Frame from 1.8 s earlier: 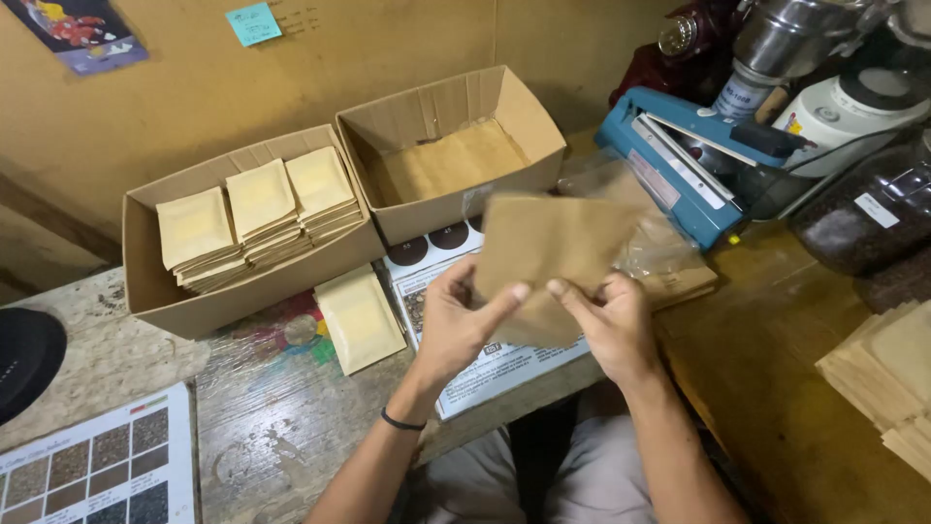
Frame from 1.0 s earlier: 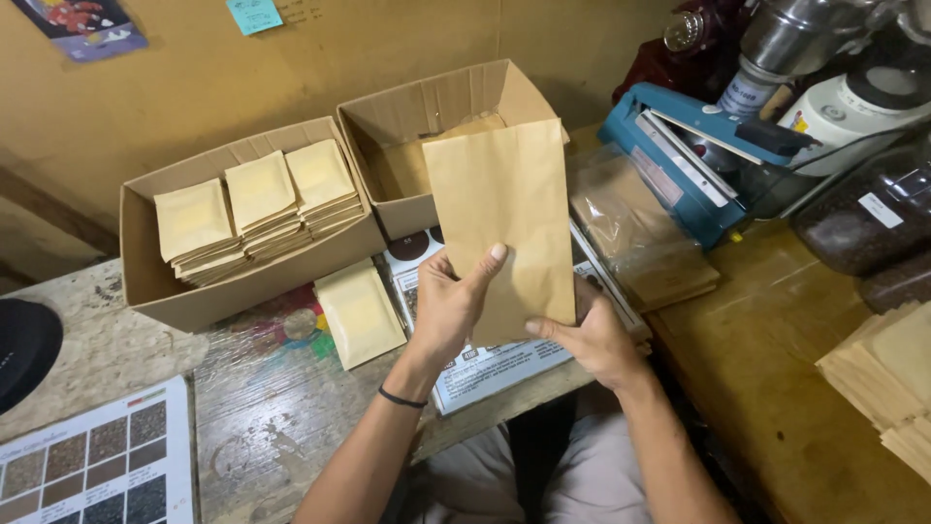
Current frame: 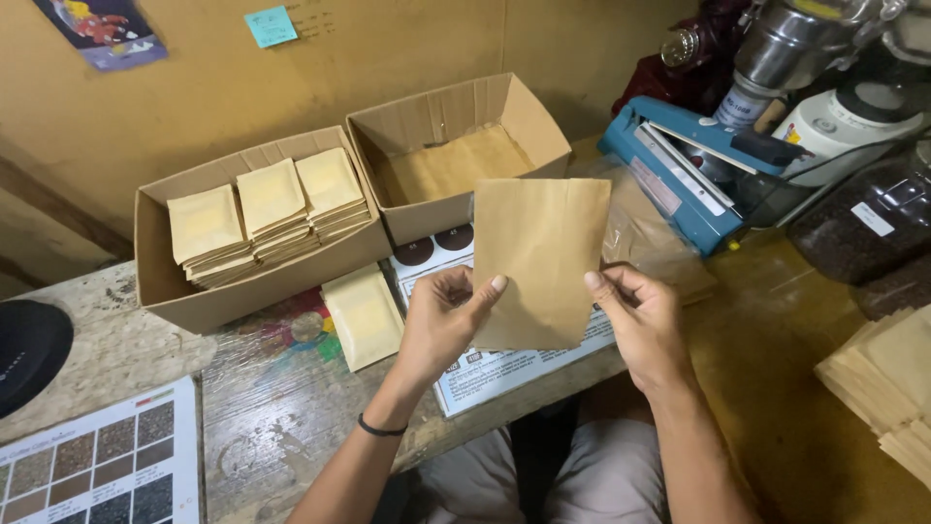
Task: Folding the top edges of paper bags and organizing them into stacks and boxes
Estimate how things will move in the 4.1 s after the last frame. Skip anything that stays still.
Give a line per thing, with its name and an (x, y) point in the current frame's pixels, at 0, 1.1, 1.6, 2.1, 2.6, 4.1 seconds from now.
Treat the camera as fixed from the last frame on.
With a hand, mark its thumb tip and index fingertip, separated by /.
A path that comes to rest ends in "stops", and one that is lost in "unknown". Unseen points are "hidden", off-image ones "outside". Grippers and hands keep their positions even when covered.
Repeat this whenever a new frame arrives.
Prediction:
brown paper bag: (538, 262) (535, 282) (530, 295) (531, 320) (536, 319) (545, 321)
left hand: (506, 285)/(496, 306) (493, 275)/(489, 309) (492, 286)/(477, 287) (488, 305)/(491, 291) (518, 306)/(511, 282) (533, 298)/(536, 295)
right hand: (585, 272)/(584, 294) (564, 314)/(572, 279) (574, 301)/(572, 281) (577, 299)/(575, 291) (578, 294)/(570, 290) (578, 294)/(581, 301)

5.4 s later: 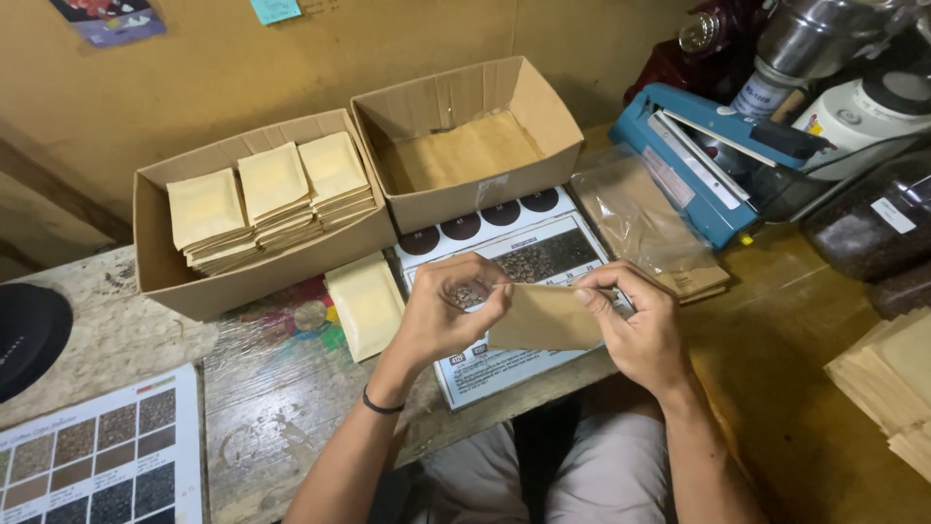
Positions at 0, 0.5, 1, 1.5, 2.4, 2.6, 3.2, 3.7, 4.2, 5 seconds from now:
brown paper bag: (545, 316) (542, 316) (549, 321) (548, 321) (549, 313) (550, 312) (557, 313) (557, 313) (546, 307) (511, 145)
left hand: (510, 294)/(510, 295) (494, 292)/(507, 290) (532, 296)/(539, 288) (534, 300)/(544, 292) (519, 286)/(524, 277) (503, 281)/(513, 276) (529, 295)/(523, 293) (559, 347)/(546, 312) (536, 338)/(528, 292) (506, 164)/(497, 131)
right hand: (579, 285)/(579, 290) (579, 285)/(579, 289) (573, 287)/(573, 289) (568, 292)/(575, 296) (598, 279)/(595, 286) (610, 283)/(604, 289) (618, 281)/(623, 290) (557, 343)/(580, 319) (553, 331)/(566, 317) (531, 175)/(567, 181)

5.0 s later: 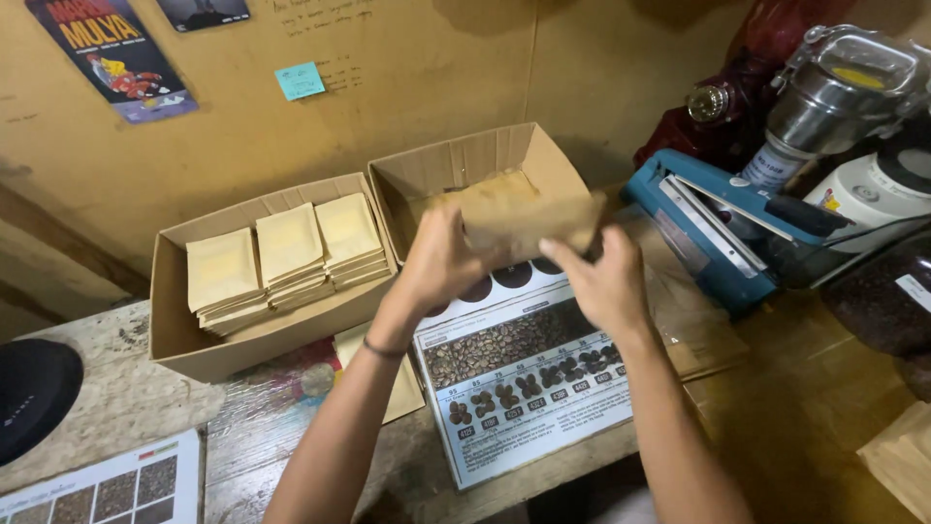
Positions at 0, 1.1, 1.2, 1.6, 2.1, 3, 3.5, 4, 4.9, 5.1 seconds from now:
brown paper bag: (529, 226) (523, 222) (528, 228) (558, 297) (544, 224) (545, 203) (540, 199) (537, 198) (514, 159) (514, 159)
empty cardboard box: (477, 196) (492, 210) (499, 217) (517, 263) (518, 275) (518, 275) (518, 275) (518, 275) (506, 241) (495, 228)
left hand: (525, 248)/(516, 214) (518, 252)/(490, 246) (522, 263)/(502, 246) (538, 329)/(520, 295) (535, 248)/(508, 233) (529, 241)/(508, 219) (514, 233)/(506, 228) (520, 247)/(504, 240) (476, 311)/(467, 310) (472, 288)/(461, 288)
right hand: (548, 253)/(585, 258) (559, 259)/(575, 228) (560, 268)/(578, 241) (587, 331)/(600, 306) (574, 231)/(590, 204) (548, 254)/(551, 249) (552, 251)/(550, 235) (558, 236)/(556, 231) (572, 286)/(586, 270) (560, 262)/(573, 248)

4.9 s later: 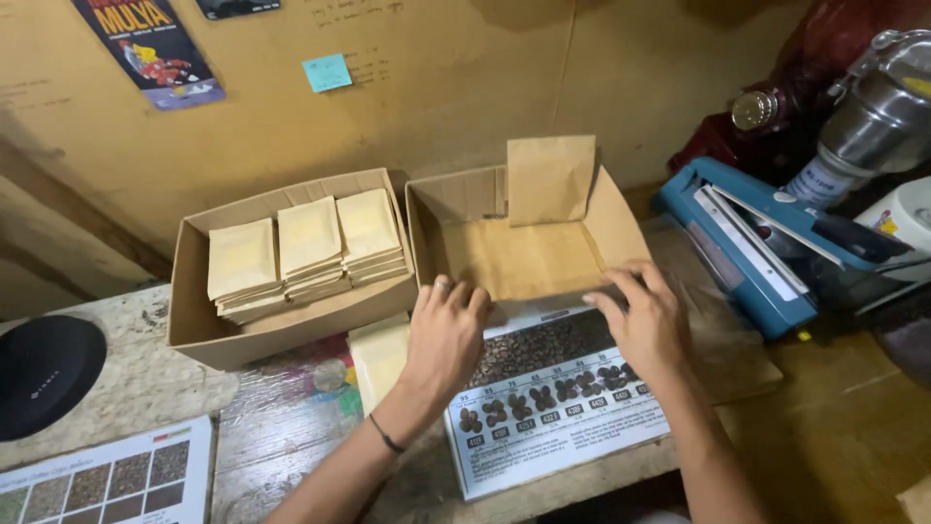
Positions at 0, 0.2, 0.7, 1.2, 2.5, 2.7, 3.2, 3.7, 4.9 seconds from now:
empty cardboard box: (524, 245) (513, 230) (507, 216) (500, 223) stops
brown paper bag: hidden hidden hidden hidden hidden hidden hidden (714, 314) (731, 332)
left hand: (488, 315)/(479, 313) (485, 291)/(474, 290) (477, 272)/(469, 266) (473, 372)/(468, 357) (639, 382)/(642, 349) (683, 381)/(689, 353) (714, 406)/(694, 369) (723, 406)/(698, 368) (750, 436)/(730, 364)
right hand: (590, 295)/(606, 280) (578, 270)/(593, 255) (568, 254)/(581, 230) (550, 326)/(553, 308) (735, 386)/(715, 370) (744, 390)/(720, 367) (746, 386)/(729, 372) (751, 379)/(792, 362) (788, 397)/(798, 384)

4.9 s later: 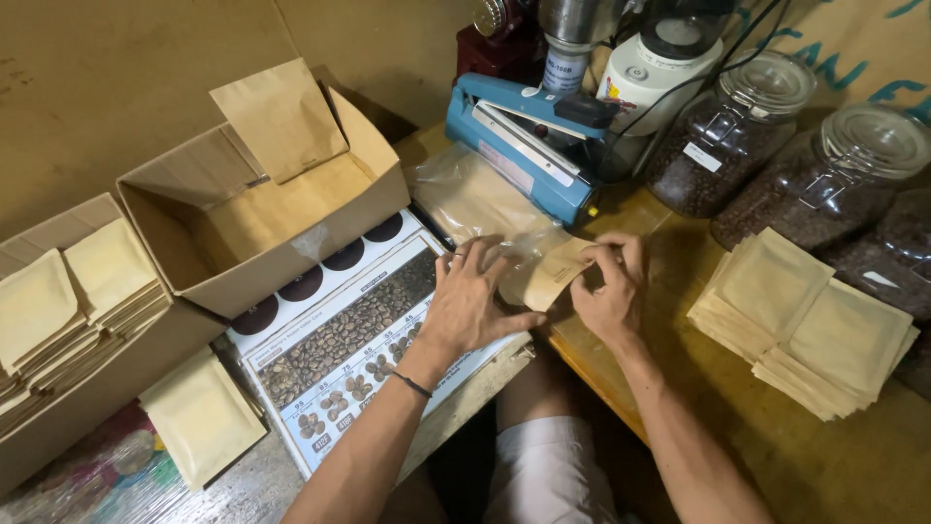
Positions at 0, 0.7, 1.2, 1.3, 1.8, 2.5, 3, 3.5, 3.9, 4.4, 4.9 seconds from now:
brown paper bag: (516, 237) (587, 272) (438, 292) (423, 320) (413, 326) (427, 319) stops
small tan sachet: (202, 416) (202, 416) (202, 416) (202, 416) (202, 416) (202, 416) (202, 416) (242, 413) (279, 375) (278, 406) (277, 439)
small tan sachet: hidden hidden hidden hidden hidden hidden hidden (65, 478) (65, 478) (209, 410) (229, 404)
left hand: (546, 325)/(519, 268) (516, 297)/(520, 295) (413, 378)/(397, 364) (379, 392)/(364, 378) (376, 426)/(366, 402) (234, 459)/(190, 434) (223, 459)/(207, 435) (233, 468)/(195, 430) (224, 462)/(160, 427) (207, 456)/(192, 435) (234, 460)/(177, 430)
right hand: (582, 274)/(582, 260) (648, 271)/(667, 257) (481, 327)/(496, 293) (457, 340)/(467, 319) (438, 350)/(428, 341) (437, 349)/(426, 346) (234, 427)/(246, 380) (227, 407)/(251, 376) (287, 355)/(286, 313) (240, 380)/(239, 372) (288, 383)/(291, 359)

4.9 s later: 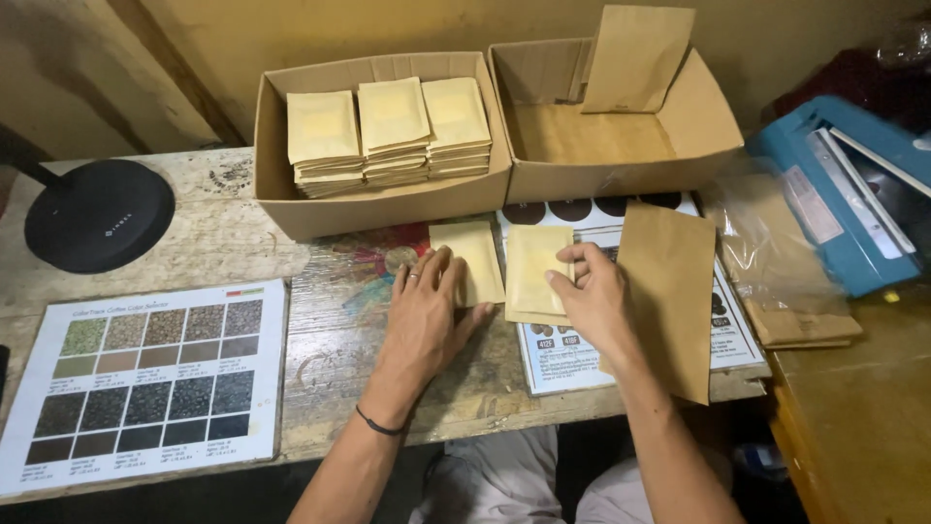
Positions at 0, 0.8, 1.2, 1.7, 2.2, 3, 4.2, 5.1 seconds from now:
small tan sachet: (468, 259) (470, 259) (506, 257) (547, 275) (568, 264) (568, 264) (568, 264) hidden
left hand: (491, 313)/(463, 264) (484, 296)/(445, 266) (505, 267)/(495, 261) (543, 283)/(529, 236) (571, 307)/(558, 276) outside outside outside
right hand: (557, 279)/(566, 262) (548, 297)/(557, 268) (561, 297)/(562, 267) (567, 306)/(569, 279) (626, 341)/(618, 324) outside outside outside

